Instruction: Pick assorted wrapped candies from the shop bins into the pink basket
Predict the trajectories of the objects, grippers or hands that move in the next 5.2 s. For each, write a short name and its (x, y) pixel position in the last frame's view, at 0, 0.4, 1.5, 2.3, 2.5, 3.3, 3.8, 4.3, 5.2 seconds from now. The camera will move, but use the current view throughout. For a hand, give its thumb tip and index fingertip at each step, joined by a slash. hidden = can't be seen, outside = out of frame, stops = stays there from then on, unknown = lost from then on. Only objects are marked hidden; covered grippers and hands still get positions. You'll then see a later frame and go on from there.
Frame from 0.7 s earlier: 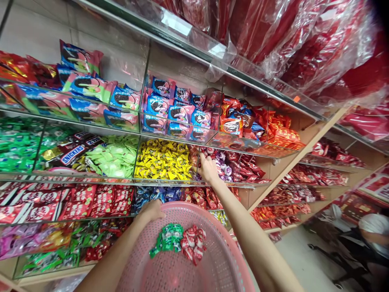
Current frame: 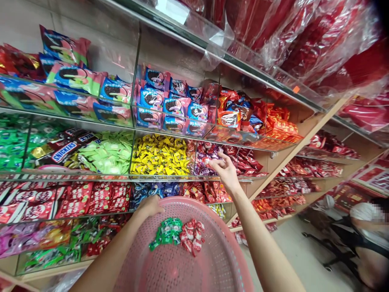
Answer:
pink plastic basket: (179, 255) (176, 260) (181, 250) (179, 260) (177, 262) (178, 263) (185, 261) (212, 260) (209, 247)
red and white wrapped candy: (207, 161) (191, 220) hidden hidden hidden hidden hidden hidden hidden
red and white wrapped candy: hidden hidden hidden (210, 185) (193, 209) (186, 221) hidden hidden hidden
left hand: (164, 211)/(160, 207) (164, 212)/(160, 207) (163, 212)/(160, 207) (164, 212)/(160, 207) (164, 212)/(160, 208) (165, 212)/(160, 208) (168, 213)/(162, 211) (185, 218)/(178, 217) (201, 199)/(188, 209)
right hand: (212, 163)/(218, 153) (193, 219)/(196, 209) (195, 157)/(199, 157) (211, 187)/(214, 190) (193, 211)/(198, 211) (186, 221)/(188, 216) (192, 219)/(195, 215) (218, 199)/(220, 201) (209, 207)/(208, 201)

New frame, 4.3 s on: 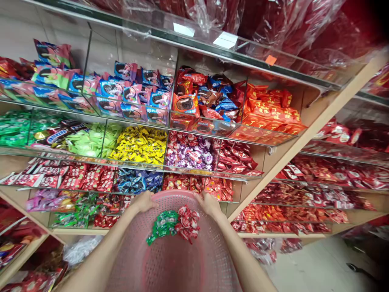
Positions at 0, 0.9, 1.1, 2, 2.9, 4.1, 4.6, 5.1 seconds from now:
pink plastic basket: (174, 250) (173, 237) (170, 235) (166, 244) (168, 231) (164, 243) (165, 233) (169, 229)
left hand: (158, 206)/(154, 205) (175, 191)/(164, 198) (174, 189)/(163, 197) (171, 188)/(161, 195) (170, 187)/(160, 194) stops
right hand: (195, 193)/(201, 197) (182, 199)/(185, 194) (195, 169)/(194, 169) (170, 210)/(171, 207) (189, 143)/(198, 144) (177, 199)/(176, 195) (176, 202)/(174, 200) (191, 143)/(198, 144)

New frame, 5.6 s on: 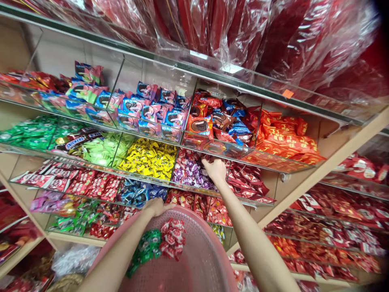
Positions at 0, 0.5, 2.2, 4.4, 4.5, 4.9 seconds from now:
pink plastic basket: (169, 258) (165, 269) (168, 254) (169, 254) (168, 254) (168, 260)
purple wrapped candy: hidden hidden hidden hidden (179, 169) (188, 235)
right hand: (204, 158)/(209, 163) (171, 253)/(174, 243) (176, 172)/(178, 170) (172, 180)/(178, 175) (174, 175)/(181, 175) (192, 236)/(197, 240)

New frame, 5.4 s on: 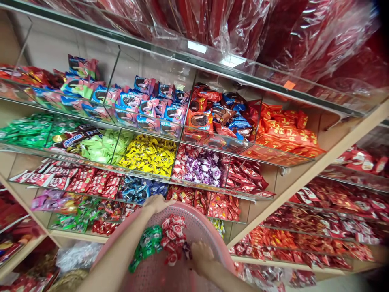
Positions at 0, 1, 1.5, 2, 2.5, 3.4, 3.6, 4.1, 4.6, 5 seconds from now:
purple wrapped candy: (189, 237) (190, 249) (190, 249) (190, 249) hidden hidden hidden hidden hidden hidden
purple wrapped candy: hidden hidden (190, 176) (196, 230) (189, 236) (189, 241) (189, 241) hidden hidden hidden
purple wrapped candy: hidden hidden hidden hidden hidden hidden (202, 166) (195, 246) (194, 260) (194, 260)

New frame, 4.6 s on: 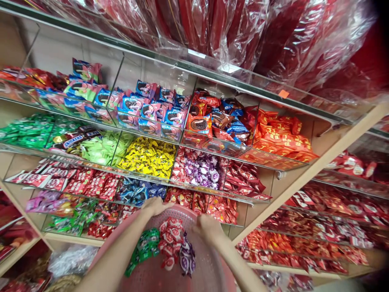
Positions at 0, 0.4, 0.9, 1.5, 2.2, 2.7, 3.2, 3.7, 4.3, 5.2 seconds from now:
pink plastic basket: (165, 257) (165, 254) (166, 254) (166, 264) (165, 260) (166, 255) (167, 255) (167, 259) (166, 266) (166, 254)
purple wrapped candy: hidden hidden hidden (188, 221) (195, 249) (196, 252) (196, 252) (196, 252) hidden hidden
purple wrapped candy: hidden hidden hidden hidden hidden hidden hidden (191, 167) (193, 242) (191, 240)
right hand: (196, 234)/(197, 231) (189, 171)/(193, 168) (186, 170)/(191, 166) (189, 224)/(190, 223) (194, 238)/(196, 236) (191, 168)/(192, 162) (189, 164)/(191, 158) (187, 169)/(191, 165) (194, 247)/(195, 239) (191, 186)/(192, 189)

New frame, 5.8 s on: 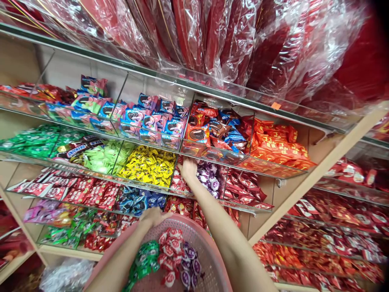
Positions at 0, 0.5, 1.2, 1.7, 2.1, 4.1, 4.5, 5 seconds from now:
pink plastic basket: (164, 263) (166, 269) (164, 282) (164, 283) (165, 279) (164, 257) (165, 262) (164, 274)
red and white wrapped candy: (180, 162) (186, 169) (168, 267) hidden hidden hidden hidden hidden
right hand: (179, 163)/(183, 161) (184, 171)/(188, 169) (167, 281)/(167, 270) (160, 275)/(165, 263) (154, 283)/(161, 265) unknown

